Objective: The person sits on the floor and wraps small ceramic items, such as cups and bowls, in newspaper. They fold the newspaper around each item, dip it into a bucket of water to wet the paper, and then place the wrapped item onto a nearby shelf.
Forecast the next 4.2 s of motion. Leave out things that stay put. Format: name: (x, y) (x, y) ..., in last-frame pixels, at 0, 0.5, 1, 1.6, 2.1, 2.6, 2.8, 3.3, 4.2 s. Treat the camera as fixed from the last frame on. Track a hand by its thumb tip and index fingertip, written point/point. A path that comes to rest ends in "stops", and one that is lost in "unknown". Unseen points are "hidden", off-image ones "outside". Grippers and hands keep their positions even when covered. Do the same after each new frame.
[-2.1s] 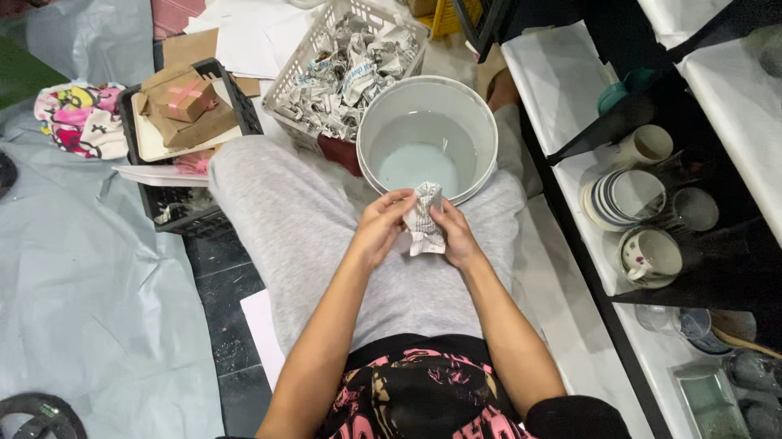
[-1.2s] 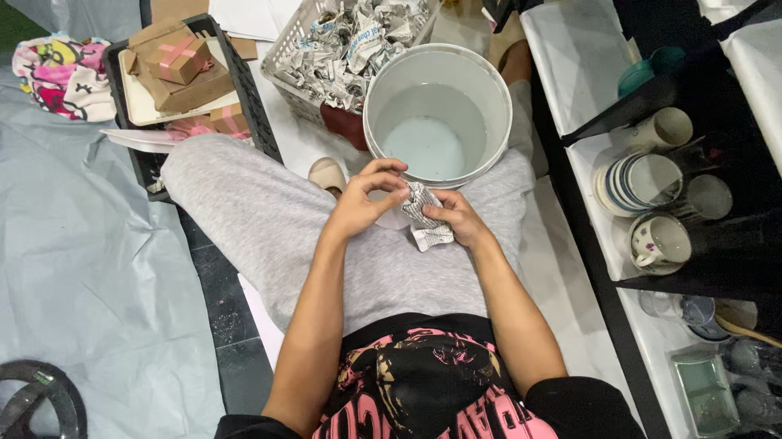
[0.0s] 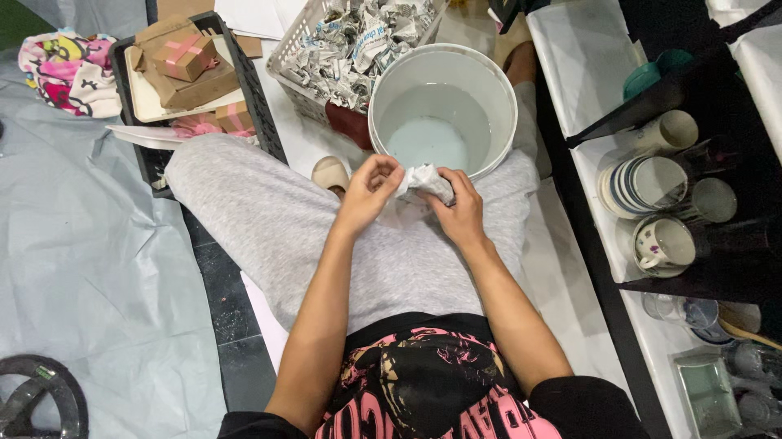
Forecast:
printed newspaper sheet: (424, 185) (428, 188) (432, 192) (437, 188) (438, 222) (454, 227) (460, 233) (465, 234) (431, 190)
left hand: (400, 173)/(401, 172) (411, 193)/(413, 175) (420, 194)/(419, 196) (421, 205)/(423, 197) (421, 195)/(426, 182) (440, 223)/(444, 194) (442, 221)/(442, 206) (435, 227)/(435, 223) (425, 198)/(411, 188)
right hand: (423, 194)/(437, 170) (422, 198)/(434, 177) (436, 195)/(438, 176) (446, 198)/(446, 176) (444, 245)/(421, 228) (479, 234)/(441, 253) (491, 234)/(444, 262) (498, 227)/(441, 248) (446, 191)/(429, 194)

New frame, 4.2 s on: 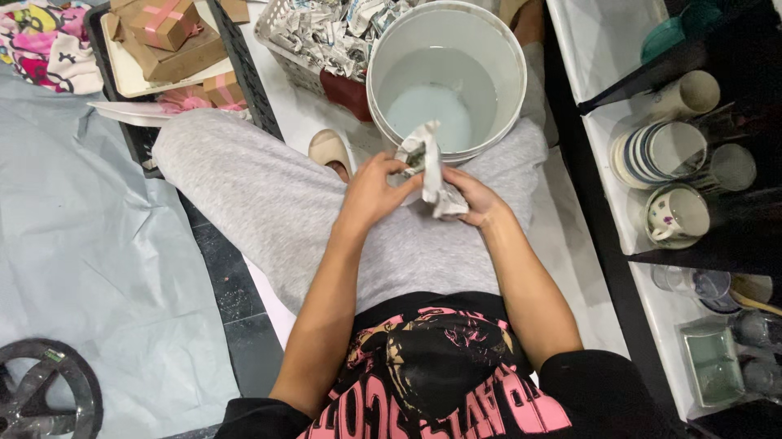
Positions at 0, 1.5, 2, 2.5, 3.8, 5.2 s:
printed newspaper sheet: (430, 171) (444, 139) (443, 142) (429, 137) (429, 132) (434, 127)
left hand: (424, 180)/(409, 169) (426, 173)/(404, 161) (397, 153)/(397, 160) (396, 150)/(392, 156) (401, 152)/(393, 145) (378, 146)/(400, 139)
right hand: (446, 171)/(428, 174) (440, 174)/(430, 154) (439, 173)/(433, 155) (433, 176)/(430, 155) (429, 165)/(438, 149) (454, 163)/(485, 148)

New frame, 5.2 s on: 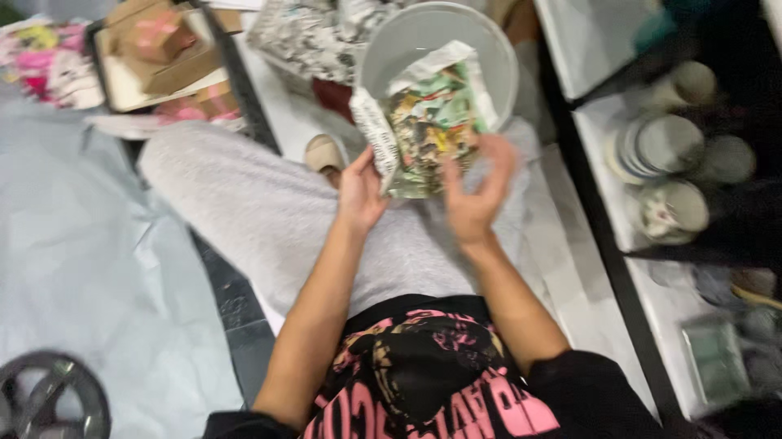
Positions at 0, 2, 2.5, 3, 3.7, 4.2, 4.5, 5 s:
printed newspaper sheet: (425, 122) (487, 225) (487, 225) (492, 221) (436, 157) (433, 175) (427, 185) (413, 176)
small clear glass cup: hidden outside outside outside (510, 149) hidden hidden hidden
left hand: (370, 145)/(391, 137) (447, 190)/(461, 189) (449, 191)/(463, 192) (453, 189)/(467, 188) (389, 152)/(402, 139) (394, 156)/(411, 140) (409, 164)/(420, 162) (375, 151)/(392, 151)

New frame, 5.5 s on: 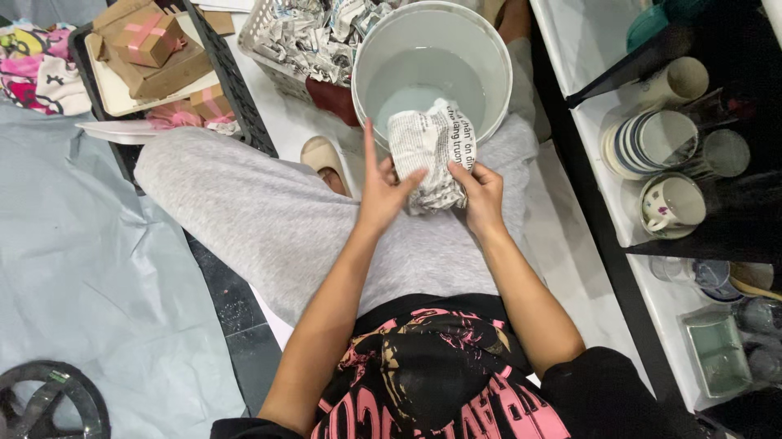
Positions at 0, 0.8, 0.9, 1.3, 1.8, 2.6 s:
printed newspaper sheet: (431, 156) (434, 172) (435, 171) (432, 176) (433, 182) (425, 188)
left hand: (419, 170)/(380, 125) (416, 177)/(411, 163) (417, 173)/(414, 163) (420, 172)/(415, 149) (425, 193)/(437, 186) (420, 188)/(424, 182)
right hand: (451, 166)/(447, 165) (453, 176)/(448, 151) (455, 172)/(449, 152) (443, 177)/(455, 145) (453, 172)/(459, 153) (431, 188)/(435, 164)

